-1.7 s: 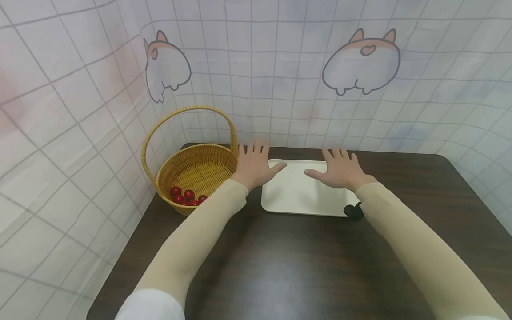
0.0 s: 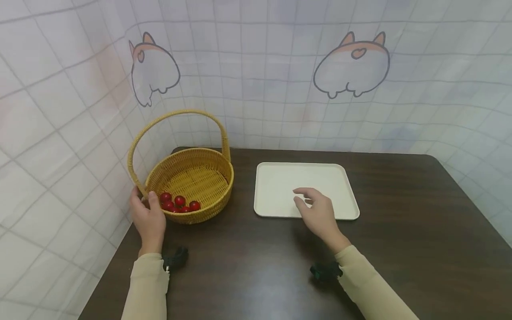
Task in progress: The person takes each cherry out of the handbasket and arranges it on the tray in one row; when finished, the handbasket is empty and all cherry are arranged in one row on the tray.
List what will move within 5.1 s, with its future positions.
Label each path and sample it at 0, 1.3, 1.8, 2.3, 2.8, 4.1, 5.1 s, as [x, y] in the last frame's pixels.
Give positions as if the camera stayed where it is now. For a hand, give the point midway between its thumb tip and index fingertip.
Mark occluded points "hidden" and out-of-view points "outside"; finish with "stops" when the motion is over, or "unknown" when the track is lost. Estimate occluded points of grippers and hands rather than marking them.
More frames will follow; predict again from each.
red cherry: [194, 206] [194, 206] [194, 206] [195, 211] [195, 210] [238, 176] [264, 185]
left hand: [150, 186] [161, 190] stops
right hand: [294, 193] [202, 190] [201, 199] [200, 205] [197, 209] [239, 175] [264, 184]

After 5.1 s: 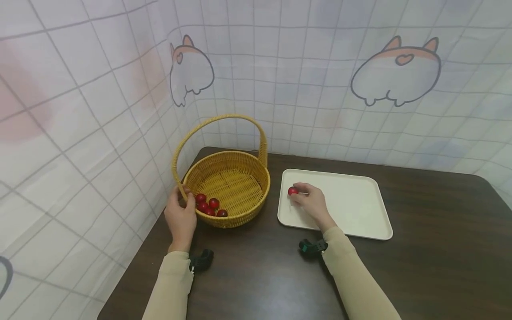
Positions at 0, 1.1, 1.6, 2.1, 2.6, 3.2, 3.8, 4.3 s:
right hand: [291, 189] [284, 190] [285, 189] [290, 178] [255, 184] [219, 200] [222, 210] [223, 214]

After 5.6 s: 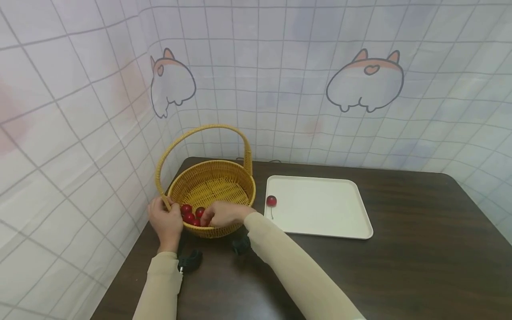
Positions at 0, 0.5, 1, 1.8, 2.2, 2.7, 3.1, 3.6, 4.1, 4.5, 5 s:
dark red cherry: hidden [211, 207] [221, 198] [261, 195] [278, 192] [286, 197] [285, 201] stops
right hand: [210, 223] [208, 209] [218, 198] [258, 194] [275, 191] [282, 195] stops

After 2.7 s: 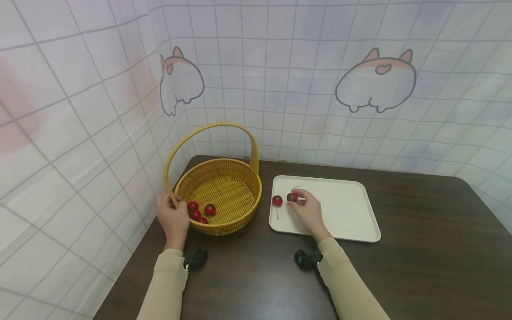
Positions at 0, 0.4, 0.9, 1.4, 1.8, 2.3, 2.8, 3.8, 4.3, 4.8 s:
right hand: [288, 195] [288, 198] [287, 199] [286, 199] [287, 199] [289, 198] [295, 191] [232, 191] [213, 200] [212, 211]

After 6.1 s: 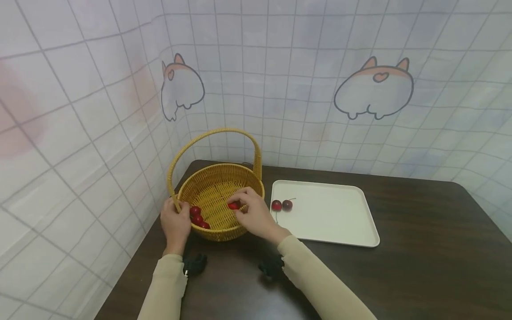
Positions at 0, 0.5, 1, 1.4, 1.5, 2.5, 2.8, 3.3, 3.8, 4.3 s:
red cherry: [234, 205] [263, 200] [288, 201] [299, 201] [300, 203] [299, 206] stops
right hand: [232, 205] [261, 199] [285, 198] [296, 197] [297, 198] [297, 203] [297, 203] [297, 202] [301, 198] [306, 185]

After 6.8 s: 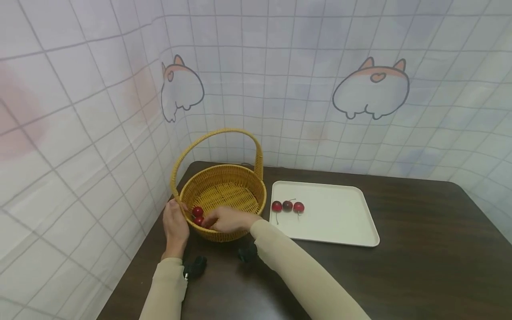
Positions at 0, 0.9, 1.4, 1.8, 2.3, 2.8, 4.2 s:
red cherry: [206, 225] [206, 224] [213, 211] [244, 207] [277, 203] [304, 190] [313, 205]
right hand: [209, 225] [208, 223] [211, 210] [241, 207] [274, 201] [301, 189] [310, 203]

